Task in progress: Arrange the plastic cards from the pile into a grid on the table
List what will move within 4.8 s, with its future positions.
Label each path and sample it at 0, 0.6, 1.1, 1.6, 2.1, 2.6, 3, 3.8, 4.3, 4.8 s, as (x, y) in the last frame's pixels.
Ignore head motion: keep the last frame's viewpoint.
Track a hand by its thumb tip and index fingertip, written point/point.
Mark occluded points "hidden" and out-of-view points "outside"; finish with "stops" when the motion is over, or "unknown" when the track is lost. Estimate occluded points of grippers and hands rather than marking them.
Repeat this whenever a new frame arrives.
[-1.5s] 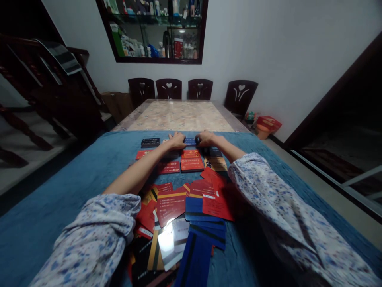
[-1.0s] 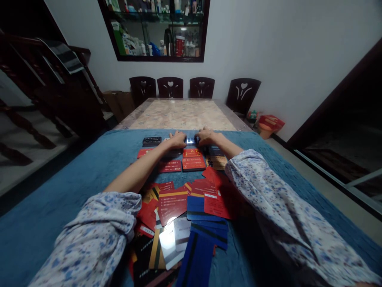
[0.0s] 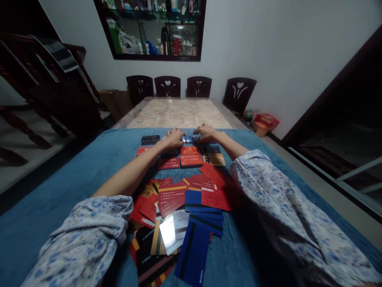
red card with round emblem: (214, 198) (214, 198) (214, 198) (213, 193) (213, 193) (215, 185) (214, 181) (213, 177) (209, 177) (206, 180)
left hand: (183, 142)/(185, 138) (186, 154)/(190, 149) (192, 174)/(197, 171) (203, 197)/(205, 197) (201, 200)/(203, 201) (203, 191)/(201, 197) (199, 181)/(201, 186) (197, 179)/(201, 179) (201, 181)/(207, 177) (192, 180)/(198, 180)
right hand: (197, 142)/(192, 134) (206, 149)/(200, 148) (214, 171)/(210, 170) (220, 195)/(218, 190) (224, 207)/(217, 194) (225, 195)/(221, 193) (225, 181)/(219, 182) (219, 174)/(215, 173) (213, 177)/(208, 174) (213, 178)/(207, 175)

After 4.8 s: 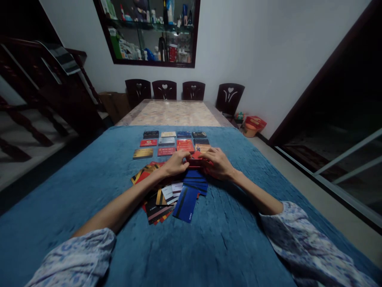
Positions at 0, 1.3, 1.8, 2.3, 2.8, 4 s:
red card with round emblem: (196, 161) (194, 160) (193, 161) (193, 161) (190, 161) (158, 150)
left hand: (186, 163)/(190, 162) (186, 165)/(191, 155) (184, 166)/(187, 160) (184, 167)/(187, 161) (181, 167)/(183, 160) (151, 156)/(155, 149)
right hand: (202, 160)/(197, 159) (202, 166)/(197, 153) (201, 167)/(196, 156) (199, 169)/(197, 160) (196, 169)/(193, 160) (166, 155)/(167, 150)

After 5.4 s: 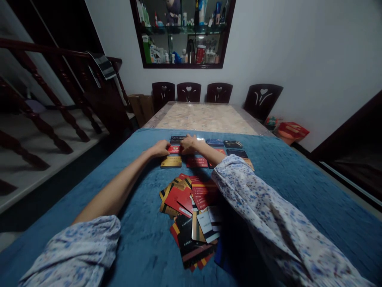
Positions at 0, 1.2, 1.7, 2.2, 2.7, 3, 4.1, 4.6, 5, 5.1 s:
red card with lines of text: (204, 192) (204, 192) (204, 192) (204, 192) (204, 192) (202, 191) (199, 186) (198, 178) stops
left hand: (168, 154)/(170, 153) (167, 153)/(172, 149) (167, 151)/(170, 148) (179, 165)/(183, 165) (197, 185)/(199, 183) (199, 195)/(199, 192) (193, 193)/(188, 197) unknown
right hand: (183, 153)/(182, 150) (184, 152)/(182, 148) (189, 149)/(187, 150) (206, 168)/(205, 170) (213, 190)/(210, 185) (209, 192)/(207, 186) (205, 193)/(205, 190) (208, 182)/(204, 181) (208, 178)/(206, 181) (208, 177)/(206, 181)

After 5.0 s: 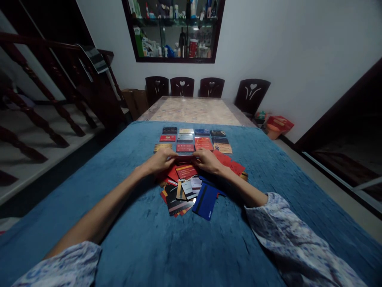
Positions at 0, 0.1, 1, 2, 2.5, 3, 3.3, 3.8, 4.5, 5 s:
red card with lines of text: (185, 159) (185, 159) (186, 154) (183, 158) (182, 157) (183, 155) (184, 154) (183, 153) (183, 146) (184, 145)
right hand: (193, 160)/(192, 163) (193, 160)/(192, 163) (191, 151)/(190, 151) (188, 155)/(185, 156) (193, 155)/(187, 153) (191, 159)/(187, 152) (192, 158)/(187, 150) (191, 158)/(188, 146) (191, 151)/(190, 144) (191, 151)/(190, 143)

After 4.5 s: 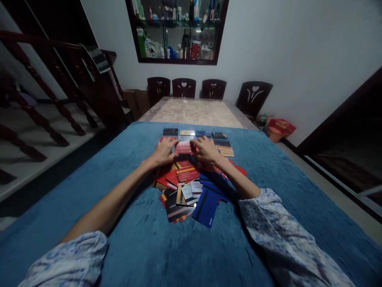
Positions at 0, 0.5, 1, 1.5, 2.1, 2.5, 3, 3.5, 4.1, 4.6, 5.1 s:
left hand: (176, 154)/(180, 144) (178, 153)/(181, 144) (177, 155)/(181, 150) (178, 154)/(181, 149) (178, 154)/(181, 151) (179, 152)/(181, 151) (189, 151)/(193, 153) (203, 166)/(204, 168) (204, 183)/(205, 180) (200, 179)/(200, 178) (199, 178)/(200, 175)
right hand: (192, 153)/(191, 146) (192, 153)/(191, 145) (192, 155)/(191, 149) (193, 155)/(191, 151) (194, 154)/(192, 152) (192, 151)/(190, 148) (199, 147)/(200, 149) (217, 163)/(217, 164) (216, 185)/(211, 177) (217, 182)/(211, 174) (215, 178)/(209, 172)

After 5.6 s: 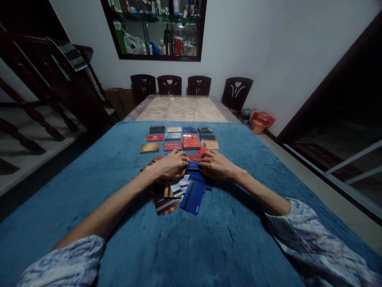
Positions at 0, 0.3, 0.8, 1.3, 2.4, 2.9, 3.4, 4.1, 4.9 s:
blue card with white lettering: (193, 166) (193, 165) (193, 165) (193, 163) (191, 158) (192, 157) (192, 156) (192, 141) (191, 130)
left hand: (184, 169)/(185, 172) (185, 170)/(185, 172) (184, 167)/(185, 171) (182, 159)/(188, 161) (179, 161)/(188, 153) (182, 164)/(189, 151) (184, 162)/(189, 152) (184, 147)/(188, 141) (184, 135)/(186, 131)
right hand: (200, 169)/(199, 169) (200, 166)/(201, 170) (199, 167)/(201, 170) (203, 161)/(198, 160) (203, 163)/(195, 152) (201, 164)/(196, 150) (201, 163)/(197, 150) (200, 149)/(197, 139) (196, 136)/(196, 130)

